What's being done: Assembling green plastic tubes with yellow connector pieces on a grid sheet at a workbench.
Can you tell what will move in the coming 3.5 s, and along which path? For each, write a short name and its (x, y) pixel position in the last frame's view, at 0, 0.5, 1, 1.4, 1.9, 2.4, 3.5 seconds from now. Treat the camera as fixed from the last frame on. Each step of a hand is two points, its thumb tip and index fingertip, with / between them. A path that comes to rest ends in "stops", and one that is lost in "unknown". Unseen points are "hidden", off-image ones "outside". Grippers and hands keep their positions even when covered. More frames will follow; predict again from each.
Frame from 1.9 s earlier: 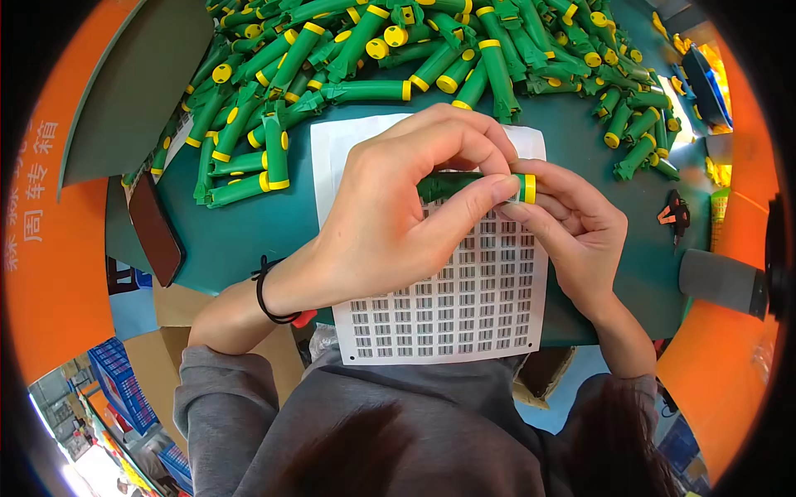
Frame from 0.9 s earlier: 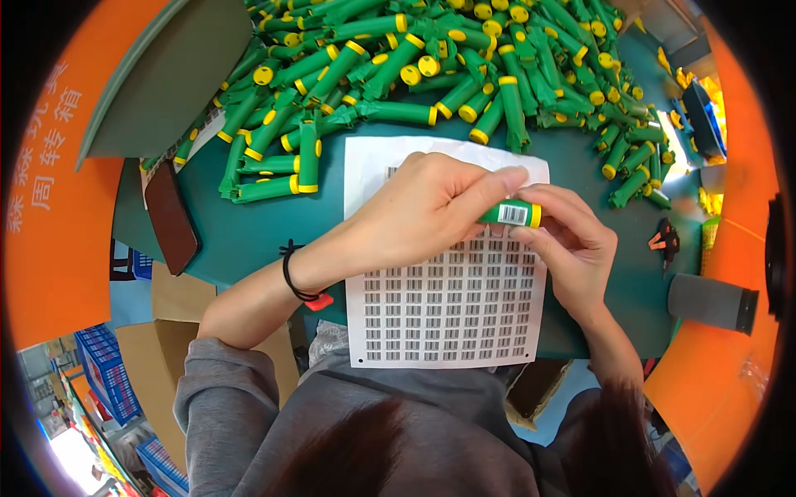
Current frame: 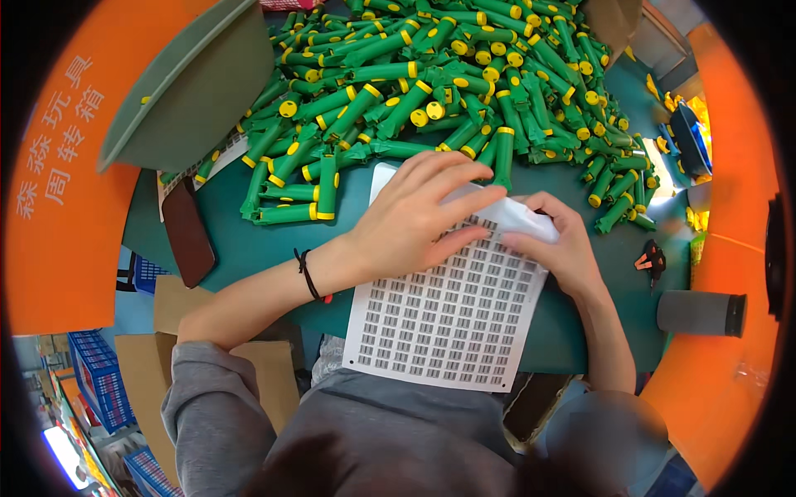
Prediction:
green tube with yellow cap: (504, 157) (504, 157) (504, 157) (526, 155) (485, 231) (481, 238) (438, 193)
small barcode sticker: hidden (487, 237) (485, 231) (474, 198) (511, 235) (505, 244) hidden
left hand: (473, 233)/(497, 197) (474, 243)/(480, 223) (471, 234)/(467, 220) (462, 202)/(452, 186) (496, 234)/(496, 225) (492, 243)/(493, 232) (459, 203)/(459, 194)
right hand: (503, 247)/(513, 210) (511, 234)/(517, 207) (542, 180)/(542, 143) (538, 174)/(530, 141) (506, 253)/(511, 213) (502, 264)/(508, 222) (500, 240)/(506, 191)

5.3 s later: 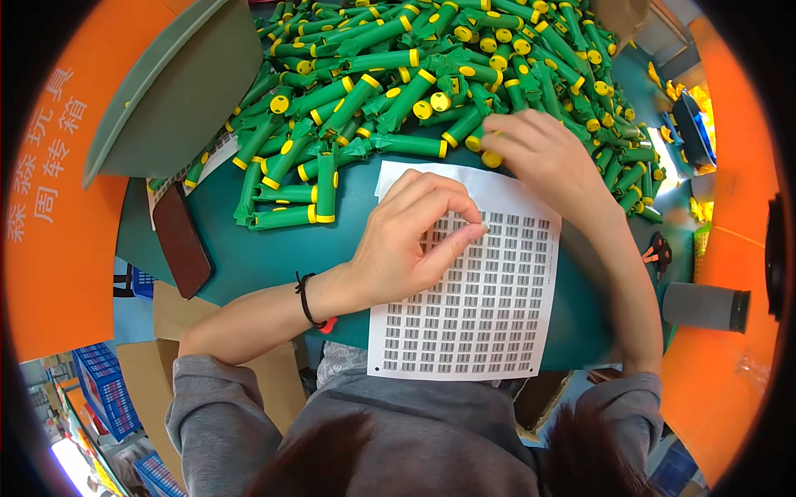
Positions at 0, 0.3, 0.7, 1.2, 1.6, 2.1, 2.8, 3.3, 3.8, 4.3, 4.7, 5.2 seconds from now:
white barcode sticker sheet: (465, 276) (465, 276) (465, 276) (465, 276) (465, 276) (465, 276) (465, 275) (449, 284) (450, 279) (441, 282) (441, 278) (452, 274)
green tube with yellow cap: (499, 149) (515, 185) (498, 228) (494, 226) (492, 227) (493, 230) (250, 38) hidden hidden hidden hidden hidden
green tube with yellow cap: (480, 134) (480, 134) (480, 134) (480, 134) (480, 134) (480, 134) (480, 134) (480, 134) (480, 134) (480, 134) (480, 134) (485, 118)
small barcode sticker: (484, 229) (492, 192) (529, 232) (520, 234) (518, 232) (516, 234) hidden hidden hidden hidden hidden hidden
small barcode sticker: hidden hidden hidden hidden hidden hidden hidden hidden hidden hidden (455, 219) (449, 179)
left hand: (468, 234)/(470, 220) (470, 196)/(466, 184) (514, 232)/(512, 218) (505, 231)/(504, 217) (504, 229)/(501, 217) (497, 227)/(499, 221) (241, 67)/(253, 69) (454, 226)/(473, 193) (448, 226)/(455, 202) (442, 219)/(447, 200) (442, 219)/(441, 207) (433, 185)/(425, 177)
right hand: (516, 158)/(493, 139) (534, 204)/(530, 171) (522, 250)/(525, 205) (518, 253)/(521, 207) (518, 253)/(520, 208) (518, 255)/(521, 209) (503, 232)/(513, 168) (483, 224)/(479, 212) (476, 224)/(469, 218) (477, 205)/(466, 208) (474, 193)/(470, 190) (503, 155)/(476, 130)

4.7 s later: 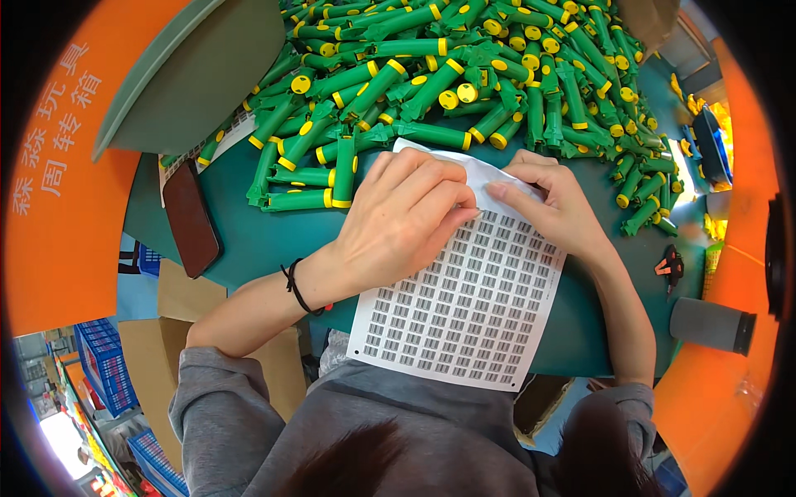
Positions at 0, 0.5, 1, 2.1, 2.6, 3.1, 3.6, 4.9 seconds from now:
white barcode sticker sheet: (460, 273) (472, 271) (472, 271) (472, 271) (472, 271) (472, 271) (465, 271) (445, 283)
green tube with yellow cap: (509, 129) (514, 114) (545, 189) (517, 233) (517, 234) (514, 243) (457, 177) hidden
small barcode sticker: (478, 214) (474, 173) (510, 187) (542, 243) (541, 242) (529, 242) hidden hidden
left hand: (464, 213)/(464, 200) (458, 177)/(450, 168) (484, 188)/(478, 177) (525, 238)/(525, 228) (523, 239)/(522, 226) (537, 225)/(520, 244) (474, 166)/(464, 171) (453, 222)/(462, 195)
right hand: (498, 190)/(494, 186) (528, 153)/(504, 126) (571, 207)/(577, 166) (542, 262)/(554, 219) unknown

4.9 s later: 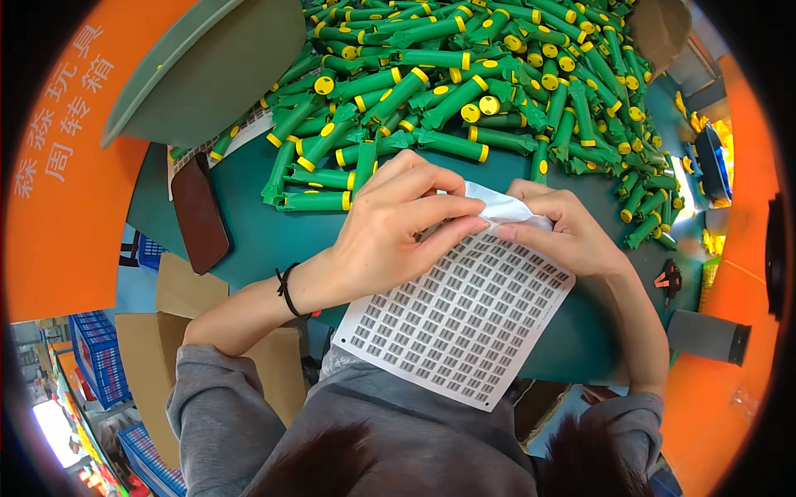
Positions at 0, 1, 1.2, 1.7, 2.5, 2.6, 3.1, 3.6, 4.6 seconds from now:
white barcode sticker sheet: (458, 288) (473, 278) (473, 278) (473, 278) (473, 278) (473, 278) (473, 278) (459, 272) (433, 287)
green tube with yellow cap: (540, 162) (530, 223) (530, 233) (515, 238) (511, 247) (512, 247) (515, 259) (136, 31) hidden
small barcode sticker: (489, 225) (556, 139) (539, 144) (552, 247) (544, 254) (544, 253) (536, 262) hidden hidden
left hand: (467, 230)/(478, 204) (537, 248)/(537, 145) (532, 236)/(525, 141) (532, 247)/(534, 233) (535, 251)/(536, 241) (535, 252)/(537, 239) (548, 245)/(533, 276) (130, 20)/(143, 17) (446, 223)/(461, 188)
right hand: (502, 237)/(489, 229) (540, 240)/(540, 191) (539, 255)/(557, 214) (551, 264)/(558, 225) (548, 272)/(555, 233) (547, 276)/(556, 233) (543, 282)/(547, 243) (536, 229)/(555, 185) (488, 204)/(465, 208)

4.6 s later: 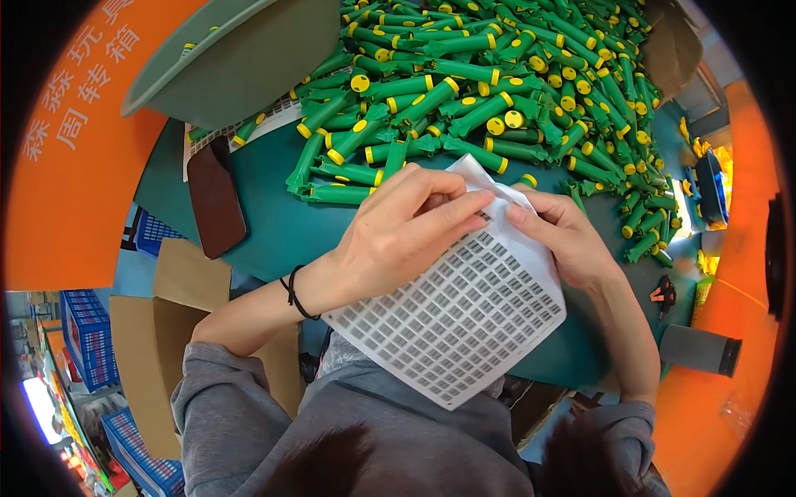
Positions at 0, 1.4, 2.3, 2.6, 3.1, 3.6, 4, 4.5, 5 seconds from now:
white barcode sticker sheet: (450, 286) (478, 295) (478, 295) (478, 295) (478, 295) (478, 295) (475, 292) (474, 295) (480, 299)
green tube with yellow cap: hidden (553, 248) (530, 245) (529, 247) (528, 247) (522, 242) hidden hidden hidden
small barcode sticker: (484, 216) (582, 179) (563, 258) (557, 257) (551, 254) hidden hidden hidden hidden
left hand: (468, 226)/(488, 194) (553, 257)/(576, 177) (551, 254)/(553, 244) (549, 253)/(547, 243) (552, 247)/(552, 226) (565, 229)/(535, 254) outside (537, 264)/(564, 232) (540, 266)/(554, 246)
right hand: (507, 211)/(483, 214) (591, 240)/(562, 240) (556, 274)/(570, 238) (556, 276)/(568, 240) (557, 276)/(567, 242) (555, 267)/(564, 230) (559, 292)/(580, 267) (568, 262)/(577, 218) (569, 265)/(579, 224)

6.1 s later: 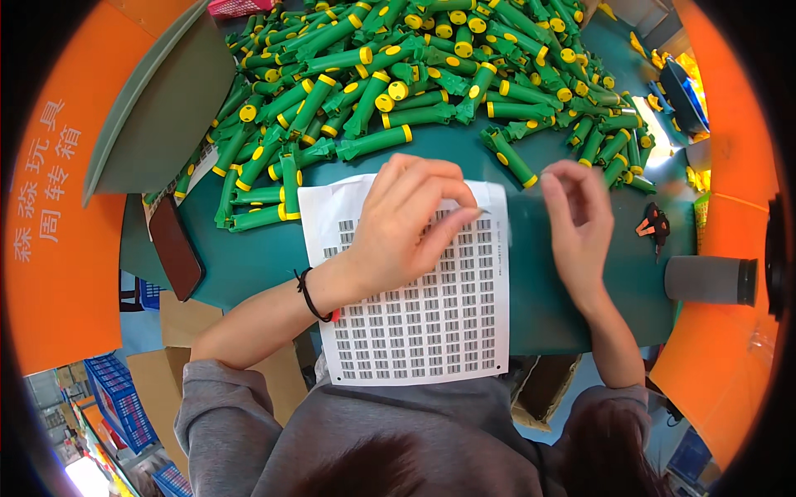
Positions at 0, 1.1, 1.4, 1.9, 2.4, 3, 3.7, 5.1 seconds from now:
white barcode sticker sheet: (410, 281) (410, 281) (410, 281) (410, 281) (410, 281) (405, 291) (414, 258) (406, 256)
green tube with yellow cap: (510, 158) (451, 233) (447, 233) (450, 232) (470, 226) (77, 115) hidden hidden
green tube with yellow cap: (520, 112) (520, 112) (520, 112) (520, 112) (520, 112) (520, 112) (520, 112) (515, 95)
small barcode sticker: (483, 212) (472, 237) (471, 234) (474, 232) (489, 222) (79, 106) hidden hidden
left hand: (466, 214)/(464, 202) (453, 234)/(453, 222) (454, 231)/(451, 222) (459, 235)/(451, 221) (490, 218)/(481, 244) (82, 91)/(98, 88) (462, 225)/(471, 199) (444, 193)/(436, 180)
right hand: (533, 187)/(535, 169) (490, 253)/(487, 218) unknown

